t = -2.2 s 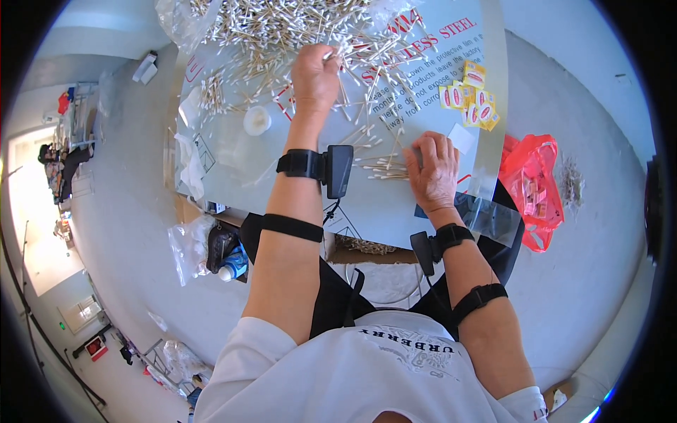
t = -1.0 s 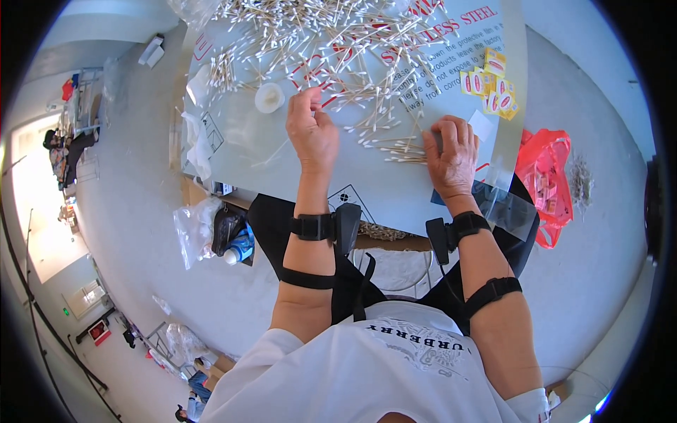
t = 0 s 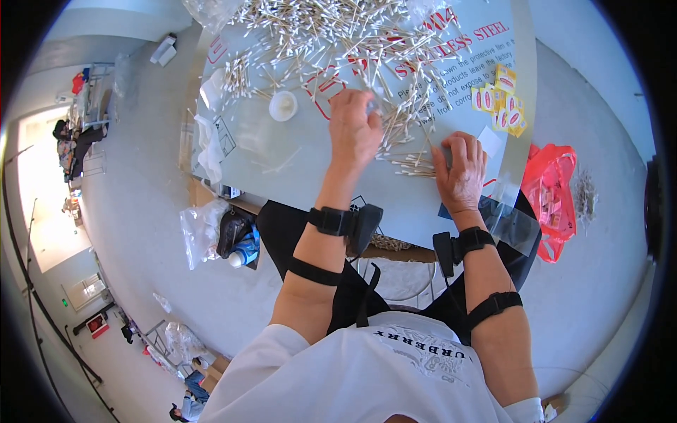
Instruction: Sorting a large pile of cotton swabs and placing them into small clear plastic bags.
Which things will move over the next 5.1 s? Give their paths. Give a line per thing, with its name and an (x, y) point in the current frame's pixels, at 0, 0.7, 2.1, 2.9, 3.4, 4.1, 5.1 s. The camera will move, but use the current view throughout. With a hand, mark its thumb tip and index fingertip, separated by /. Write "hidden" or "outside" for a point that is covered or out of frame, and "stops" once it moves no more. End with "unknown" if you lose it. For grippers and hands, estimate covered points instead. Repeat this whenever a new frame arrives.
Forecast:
left hand: (367, 113)/(367, 98) (355, 79)/(357, 72) (359, 73)/(357, 65) (352, 43)/(333, 49) (346, 63)/(350, 67) (346, 80)/(342, 76) (281, 59)/(274, 55)

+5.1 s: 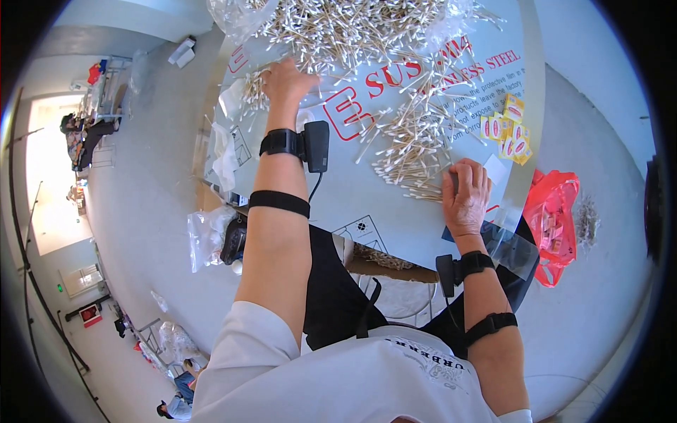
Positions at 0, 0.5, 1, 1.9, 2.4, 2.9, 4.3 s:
single wooden cotton swab: hidden hidden hidden hidden (360, 86) (386, 244) hidden
left hand: (307, 74)/(301, 70) (374, 76)/(371, 77) (317, 102)/(316, 92) (345, 86)/(346, 83) (354, 85)/(354, 79) (383, 237)/(390, 228) (377, 100)/(377, 95)

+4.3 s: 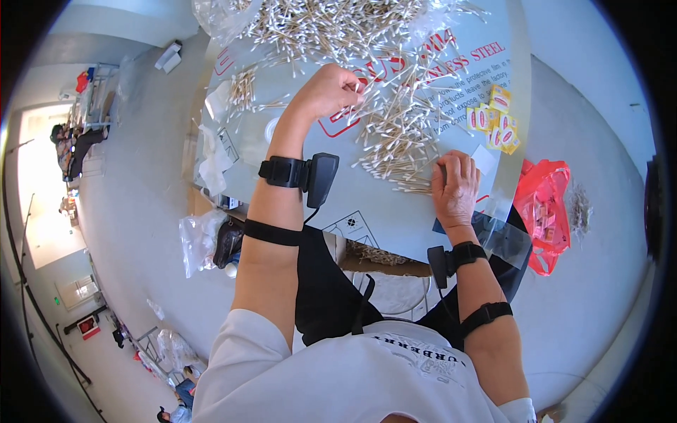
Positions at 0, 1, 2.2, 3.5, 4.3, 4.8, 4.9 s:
left hand: (357, 97)/(357, 92) (420, 98)/(410, 89) (326, 60)/(329, 50) (347, 81)/(348, 82) (362, 96)/(362, 93) (383, 94)/(381, 89) (388, 98)/(387, 92)

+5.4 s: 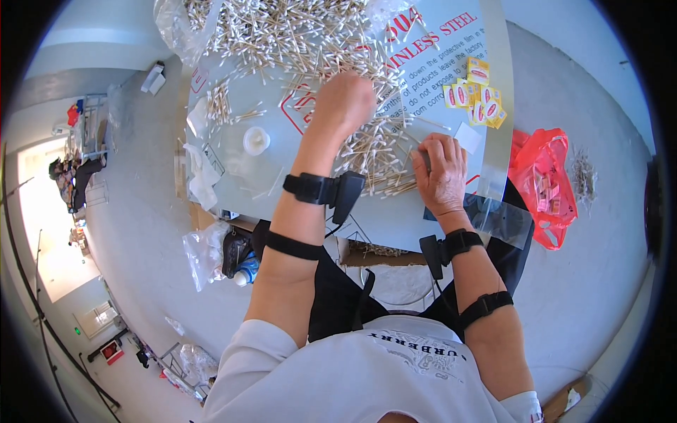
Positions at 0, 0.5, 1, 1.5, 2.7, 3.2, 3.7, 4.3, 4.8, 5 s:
left hand: (370, 98)/(365, 96) (371, 212)/(378, 206) (353, 87)/(354, 86) (333, 92)/(333, 92) (317, 121)/(321, 125) (351, 151)/(342, 151) (325, 119)/(319, 122) (334, 128)/(331, 125) stops
right hand: (417, 154)/(426, 149) (416, 154)/(425, 149) (416, 154)/(425, 149) (418, 156)/(427, 150) (372, 127)/(366, 110) (376, 84)/(383, 70) (394, 89)/(398, 79) (363, 80)/(365, 71) (339, 63)/(356, 57) (320, 70)/(340, 59)

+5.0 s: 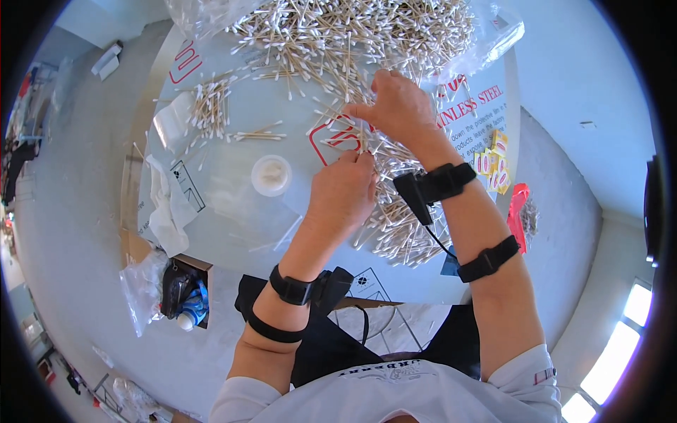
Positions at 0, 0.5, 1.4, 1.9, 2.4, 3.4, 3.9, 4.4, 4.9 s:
single wooden cotton swab: hidden hidden hidden hidden (385, 35) (395, 311) hidden hidden hidden
small bunch of cotton swabs: hidden hidden hidden hidden hidden hidden (408, 183) (384, 151) (355, 140)
left hand: (369, 175)/(366, 171) (371, 173)/(366, 171) (369, 176)/(365, 173) (371, 177)/(366, 173) (372, 176)/(368, 172) (374, 161)/(368, 160) (410, 160)/(421, 187) (384, 147)/(393, 159) (347, 131)/(366, 143)
right hand: (359, 101)/(381, 94) (426, 121)/(421, 103) (417, 44)/(426, 17) (431, 9)/(423, 4) (395, 37)/(392, 36) (397, 305)/(398, 305) (412, 190)/(411, 191) (423, 40)/(427, 25) (411, 141)/(405, 125)

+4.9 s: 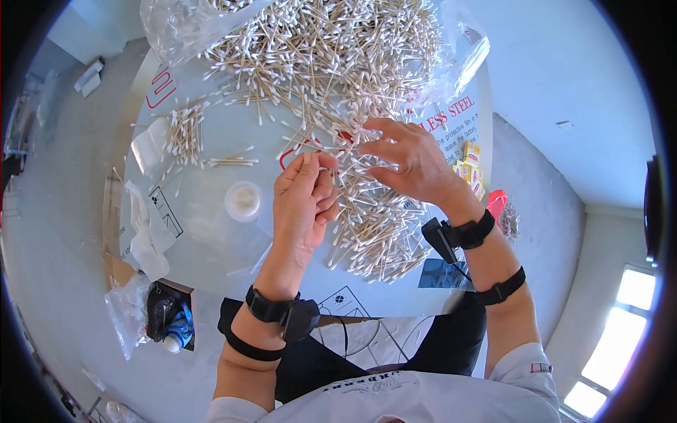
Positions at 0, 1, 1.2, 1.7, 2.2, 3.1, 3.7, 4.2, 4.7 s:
small bunch of cotton swabs: (320, 164) (335, 165) (336, 166) (326, 169) (321, 157) (320, 155) (324, 163) (322, 170) (313, 153)
left hand: (312, 155)/(332, 166) (328, 160)/(347, 176) (330, 160)/(348, 176) (316, 150)/(340, 152) (314, 157)/(335, 168) (320, 155)/(341, 169) (332, 159)/(347, 161) (319, 156)/(329, 174) (312, 156)/(326, 163)
right hand: (377, 160)/(371, 145) (389, 56)/(385, 50) (383, 61)/(384, 55) (358, 133)/(357, 131) (381, 102)/(387, 89) (394, 69)/(397, 70) (377, 138)/(370, 147) (370, 135)/(373, 120) (399, 85)/(399, 86)

